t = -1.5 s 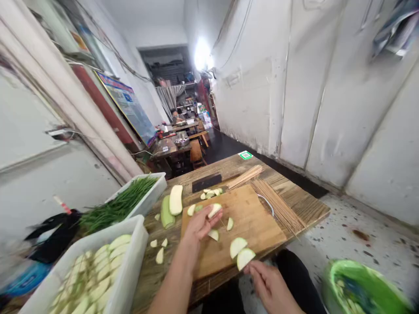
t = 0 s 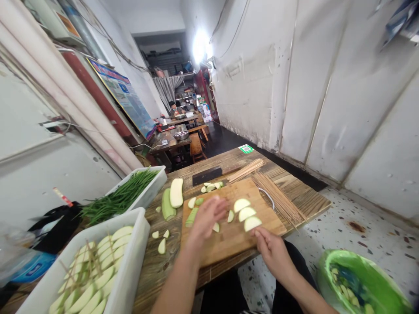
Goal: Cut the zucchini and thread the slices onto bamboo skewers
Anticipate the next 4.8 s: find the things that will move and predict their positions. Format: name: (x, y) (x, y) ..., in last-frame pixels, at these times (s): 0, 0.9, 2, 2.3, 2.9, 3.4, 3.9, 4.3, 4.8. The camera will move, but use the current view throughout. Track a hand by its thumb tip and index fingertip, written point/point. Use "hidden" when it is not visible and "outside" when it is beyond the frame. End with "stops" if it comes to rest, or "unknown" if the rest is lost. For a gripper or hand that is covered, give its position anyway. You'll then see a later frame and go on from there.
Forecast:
bamboo skewer: (249, 219) (258, 228) (258, 226) (253, 230) (250, 236) (249, 236) (248, 235) (248, 234) (246, 231)
half-moon zucchini slice: (252, 224) (261, 233) (261, 231) (256, 235) (254, 243) (254, 243) (254, 241) (252, 240) (249, 236)
half-moon zucchini slice: (247, 214) (255, 222) (255, 221) (249, 224) (247, 232) (247, 232) (246, 231) (245, 229) (243, 226)
half-moon zucchini slice: (242, 205) (249, 213) (249, 212) (243, 214) (240, 222) (240, 223) (240, 221) (239, 219) (238, 217)
small zucchini slice: hidden hidden hidden (221, 185) (223, 197) (224, 197) (225, 197) stops
left hand: (220, 201)/(222, 197) (215, 233)/(218, 228) (220, 189)/(224, 184) (225, 189)/(225, 188) (222, 195)/(225, 195) (223, 195)/(225, 195) (224, 196)/(225, 196) (225, 196)/(227, 197) (227, 197)/(230, 197)
right hand: (256, 234)/(252, 240) (264, 241)/(261, 250) (263, 237)/(261, 249) (260, 242)/(256, 253) (259, 251)/(256, 262) (258, 250)/(254, 260) (258, 249)/(253, 260) (256, 247)/(251, 257) (252, 243)/(249, 255)

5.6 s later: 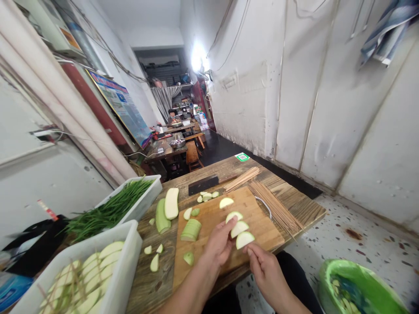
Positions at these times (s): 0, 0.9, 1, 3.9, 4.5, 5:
bamboo skewer: (242, 234) (241, 232) (234, 218) hidden hidden hidden
half-moon zucchini slice: (234, 217) (231, 209) (228, 208) hidden hidden hidden
left hand: (238, 216)/(240, 220) (228, 208)/(237, 213) (239, 220)/(244, 223) (70, 242)/(68, 247) unknown

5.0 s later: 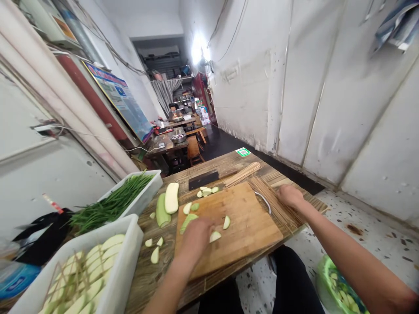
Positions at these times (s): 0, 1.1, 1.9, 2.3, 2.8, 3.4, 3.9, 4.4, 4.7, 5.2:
bamboo skewer: hidden (272, 192) (236, 240) (239, 244) hidden hidden (236, 248) stops
half-moon zucchini slice: hidden hidden hidden (210, 213) (218, 216) (231, 221) (219, 219) (220, 221) (221, 221) (223, 222)
left hand: (209, 226)/(212, 224) (197, 220)/(197, 212) unknown
right hand: (277, 193)/(279, 190) (277, 196)/(282, 204) (242, 250)/(248, 259) (243, 255)/(248, 263) (240, 234)/(241, 223) (251, 229)/(240, 235) (239, 263)/(231, 252) (239, 257)/(232, 248) (240, 257)/(232, 248) (239, 257)/(231, 257)

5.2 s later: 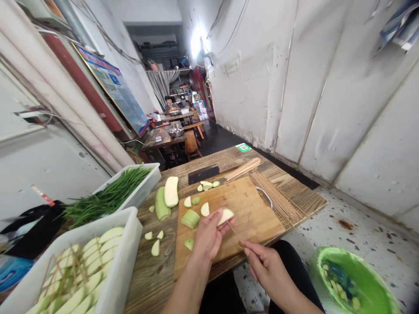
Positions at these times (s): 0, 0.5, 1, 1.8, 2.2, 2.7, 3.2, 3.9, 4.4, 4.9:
bamboo skewer: (238, 240) (239, 240) (239, 240) (241, 241) (240, 241) (240, 241) (241, 240) (248, 243) (241, 220) (240, 226)
half-moon zucchini slice: (226, 215) (227, 216) (227, 216) (231, 221) (231, 222) (231, 222) (233, 225) (244, 232) (248, 229) (246, 236)
half-moon zucchini slice: (205, 209) (205, 209) (205, 209) (205, 209) (205, 209) (205, 209) (205, 209) (205, 209) (205, 209) (218, 205)
left hand: (223, 211)/(226, 209) (223, 211)/(226, 208) (223, 211)/(225, 209) (227, 215)/(229, 213) (227, 217)/(230, 214) (228, 218)/(230, 215) (230, 219)/(232, 217) (238, 223)/(240, 222) (212, 210)/(207, 211) (220, 206)/(218, 199)
right hand: (244, 249)/(235, 249) (241, 246)/(235, 254) (243, 249)/(235, 255) (243, 247)/(238, 256) (242, 244)/(240, 258) (242, 244)/(240, 258) (239, 238)/(241, 254) (248, 247)/(247, 259) (251, 236)/(249, 247) (250, 243)/(247, 255)

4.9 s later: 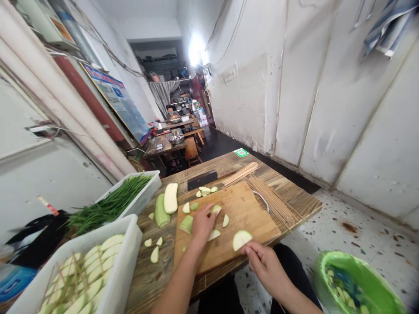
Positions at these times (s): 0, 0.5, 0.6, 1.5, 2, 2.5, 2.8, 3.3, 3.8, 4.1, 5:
bamboo skewer: (236, 230) (229, 236) (229, 235) (230, 236) (231, 237) (232, 235) (233, 235) (233, 235) (237, 239) (238, 238) (248, 224)
half-moon zucchini slice: (242, 240) (238, 248) (238, 249) (239, 249) (239, 249) (240, 247) (240, 245) (241, 246) (244, 250) (244, 249) (249, 230)
half-moon zucchini slice: (215, 210) (211, 212) (212, 211) (212, 211) (215, 213) (220, 215) (222, 214) (222, 217) (226, 218) (228, 220) (243, 218)
left hand: (217, 211)/(215, 205) (212, 207)/(212, 207) (212, 207)/(212, 207) (212, 207)/(216, 206) (214, 209)/(217, 207) (218, 211)/(221, 209) (220, 211)/(223, 208) (220, 213)/(221, 210) (224, 214)/(227, 211) (228, 216)/(229, 215) (207, 216)/(201, 209)
right hand: (245, 247)/(243, 259) (243, 256)/(242, 270) (243, 258)/(242, 271) (243, 256)/(241, 269) (243, 255)/(241, 269) (244, 254)/(241, 267) (243, 252)/(240, 265) (244, 254)/(243, 268) (246, 258)/(242, 270) (246, 255)/(245, 270) (252, 238)/(248, 244)

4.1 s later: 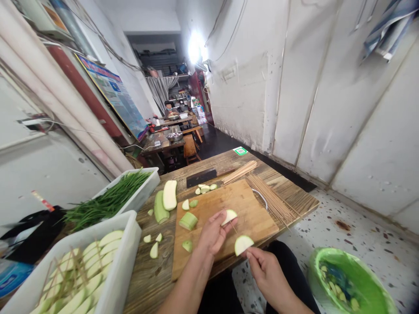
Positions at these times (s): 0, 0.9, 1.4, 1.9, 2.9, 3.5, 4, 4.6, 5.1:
bamboo skewer: (238, 234) (247, 220) (242, 226) (242, 228) (225, 228) stops
half-moon zucchini slice: (244, 244) (249, 226) (245, 230) (244, 233) (237, 246) (237, 248) (237, 249) (237, 248) (236, 245)
half-moon zucchini slice: (229, 216) (244, 214) (240, 221) (239, 223) (230, 234) stops
half-moon zucchini slice: hidden hidden (193, 217) (192, 220) (211, 211) (212, 211) (213, 211) (215, 211) (218, 213)
left hand: (228, 213)/(229, 212) (207, 213)/(201, 205) (199, 219)/(196, 211) (195, 222)/(193, 205) (212, 210)/(214, 207) (211, 207)/(215, 207) (213, 207)/(215, 206) (214, 207)/(212, 208) (217, 209)/(214, 210)
right hand: (246, 250)/(244, 265) (251, 234)/(247, 240) (249, 239)/(246, 249) (248, 242)/(246, 252) (241, 253)/(241, 267) (241, 255)/(239, 269) (241, 255)/(240, 270) (240, 255)/(238, 269) (239, 252)/(239, 268)

